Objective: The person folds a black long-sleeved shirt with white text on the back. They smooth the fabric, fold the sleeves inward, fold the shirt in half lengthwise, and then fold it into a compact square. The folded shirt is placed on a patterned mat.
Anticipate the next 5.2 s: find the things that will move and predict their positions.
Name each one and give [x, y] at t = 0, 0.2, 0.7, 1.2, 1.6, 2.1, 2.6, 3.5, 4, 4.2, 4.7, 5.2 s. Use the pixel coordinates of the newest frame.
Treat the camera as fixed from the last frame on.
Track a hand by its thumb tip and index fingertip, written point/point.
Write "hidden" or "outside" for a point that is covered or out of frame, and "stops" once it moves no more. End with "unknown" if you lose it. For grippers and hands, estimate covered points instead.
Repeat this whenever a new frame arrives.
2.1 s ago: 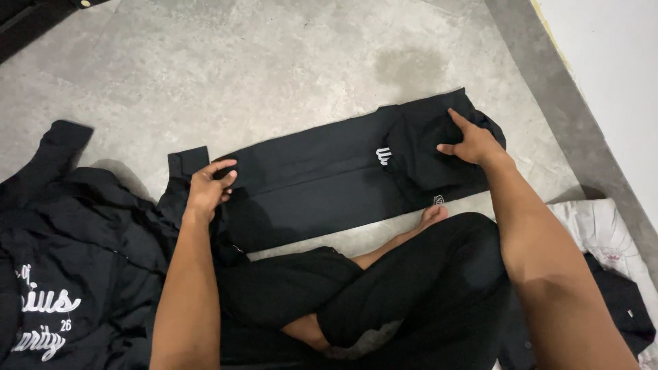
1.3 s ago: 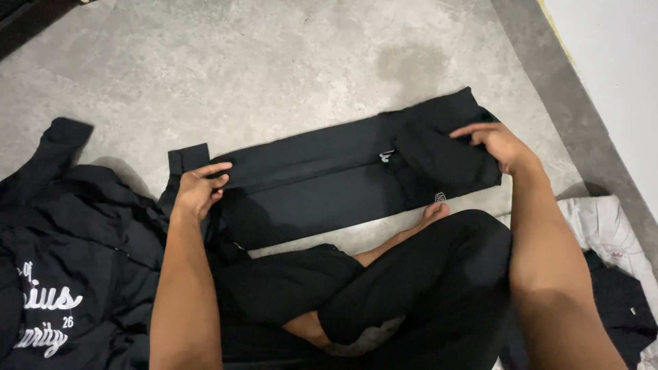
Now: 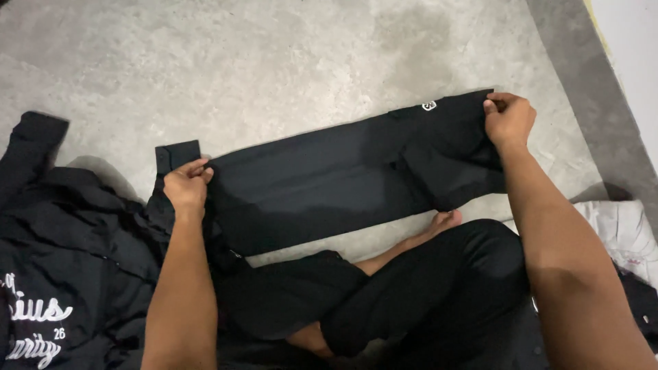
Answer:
black button-up shirt with white logos: [355, 179] [358, 177] [359, 175] [362, 178] [362, 177] [362, 173] [368, 174] [379, 167] [380, 163] stops
left hand: [210, 174]/[206, 166] [213, 163]/[194, 152] [278, 182]/[261, 148] [277, 181]/[256, 148] [279, 180]/[256, 147] [315, 159]/[287, 131] [392, 158]/[380, 122] [235, 163]/[220, 159] [232, 153]/[223, 153] [236, 158]/[223, 160] [249, 175]/[235, 164] [245, 173]/[227, 174]
right hand: [489, 103]/[489, 98] [478, 101]/[493, 82] [391, 156]/[392, 118] [436, 128]/[467, 97] [388, 140]/[394, 108] [381, 159]/[391, 113] [383, 162]/[392, 110] [390, 158]/[401, 105] [394, 155]/[405, 100] stops

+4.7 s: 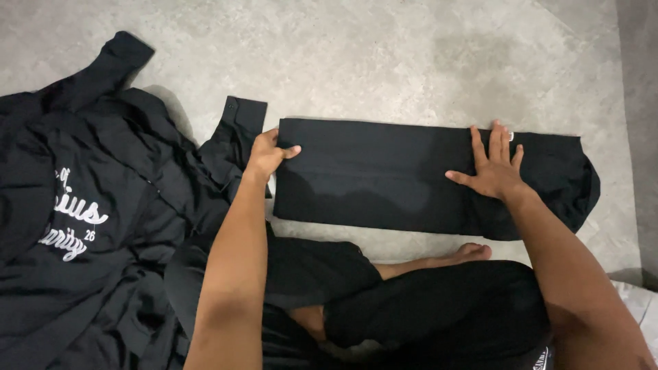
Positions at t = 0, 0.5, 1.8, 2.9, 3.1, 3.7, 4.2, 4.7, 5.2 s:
black button-up shirt with white logos: [432, 179] [433, 179] [451, 177] [444, 176] [441, 178] [427, 176] [419, 181] [414, 177] [421, 171]
left hand: [302, 148]/[292, 134] [300, 145]/[283, 141] [327, 164]/[331, 157] [361, 172]/[351, 134] [355, 161]/[332, 124] [341, 159]/[312, 118] [381, 179]/[384, 142] [465, 209]/[480, 194] [470, 197]/[476, 195]
right hand: [446, 174]/[472, 127] [447, 173]/[473, 127] [464, 170]/[496, 125] [440, 203]/[435, 163] [438, 205]/[432, 165] [454, 173]/[453, 146] [540, 175]/[554, 156] [549, 194]/[532, 173] [555, 202]/[532, 182]

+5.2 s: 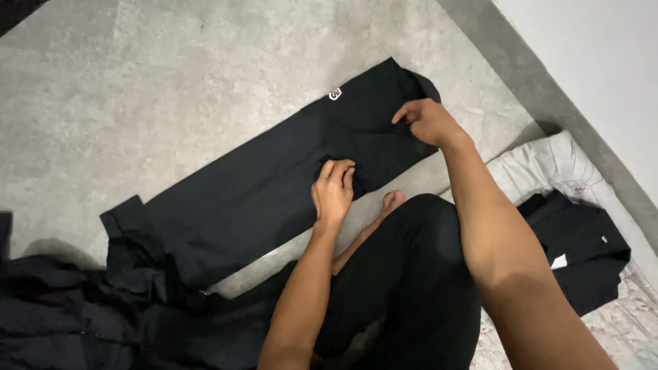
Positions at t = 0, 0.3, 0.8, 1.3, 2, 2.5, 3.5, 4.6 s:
left hand: [351, 169]/[354, 164] [334, 160]/[335, 156] [326, 177]/[334, 153] [318, 151]/[318, 169] [321, 160]/[309, 149] [316, 152]/[297, 124] [322, 154]/[319, 143] [346, 143]/[320, 115]
right hand: [419, 128]/[393, 121] [417, 122]/[398, 119] [409, 144]/[387, 140] [402, 122]/[396, 122] [394, 111]/[395, 97] [400, 97]/[398, 92] [389, 102]/[390, 93] [351, 122]/[365, 85]

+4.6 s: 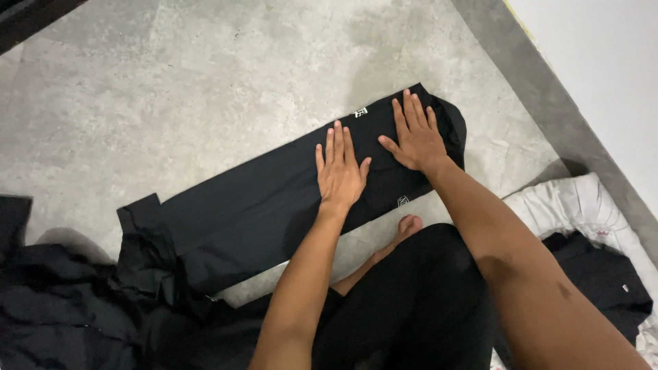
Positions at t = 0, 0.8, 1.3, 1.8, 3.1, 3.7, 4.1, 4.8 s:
black button-up shirt with white logos: [319, 187] [322, 190] [335, 172] [334, 173] [327, 175] [326, 174] [325, 175] [342, 163]
left hand: [370, 159]/[347, 129] [220, 204]/[184, 189] [195, 215]/[147, 206] [217, 229]/[197, 235] [214, 228]/[197, 220] [213, 227]/[198, 222] [211, 231]/[189, 215] [231, 238]/[231, 237]
right hand: [377, 139]/[393, 103] [369, 162]/[393, 107] [381, 120]/[375, 68] [269, 211]/[263, 194] [232, 245]/[226, 220] [241, 243]/[225, 221] [241, 241]/[227, 218] [257, 208]/[259, 199]

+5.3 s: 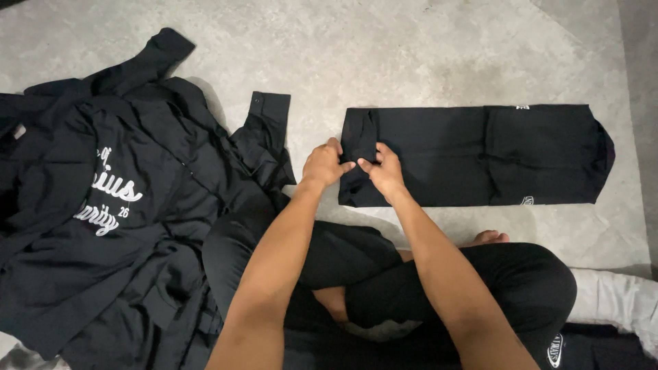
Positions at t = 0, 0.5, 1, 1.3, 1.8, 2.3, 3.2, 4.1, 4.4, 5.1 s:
left hand: [351, 166]/[338, 155] [357, 157]/[357, 153] [356, 179]/[351, 174] [362, 203]/[355, 194] [353, 210]/[353, 207] [350, 164]/[344, 159] [355, 156]/[358, 134] [357, 154]/[350, 147] [360, 155]/[346, 136] [358, 152]/[355, 124]
right hand: [362, 161]/[371, 149] [368, 155]/[380, 146] [364, 161]/[386, 134] [364, 162]/[388, 133] [366, 164]/[391, 135] [364, 163]/[389, 133] [368, 159]/[372, 140] [378, 154]/[387, 151] [375, 152]/[388, 139] [339, 201]/[363, 151]

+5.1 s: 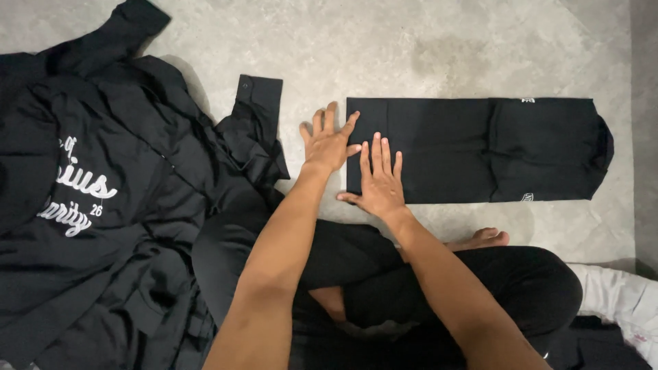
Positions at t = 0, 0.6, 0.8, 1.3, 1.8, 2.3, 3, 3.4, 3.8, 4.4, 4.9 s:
black button-up shirt with white logos: [477, 150] [478, 150] [480, 149] [479, 150] [476, 155] [470, 152] [436, 148] [407, 148] [419, 149] [401, 140] [384, 143]
left hand: [359, 146]/[355, 115] [359, 133]/[339, 108] [351, 141]/[341, 134] [354, 146]/[345, 139] [366, 134]/[361, 131] [350, 134]/[345, 127] [343, 129]/[337, 122] [317, 119]/[319, 119] [336, 133]/[343, 124] [323, 125]/[322, 116] [333, 124]/[324, 118]
right hand: [338, 199]/[364, 145] [341, 183]/[365, 145] [367, 155]/[377, 140] [383, 154]/[385, 145] [369, 142]/[367, 138] [394, 148]/[401, 146] [423, 142]/[430, 139] [395, 144]/[395, 141] [444, 148]/[452, 143] [450, 144]/[456, 139] [432, 145]/[438, 142]

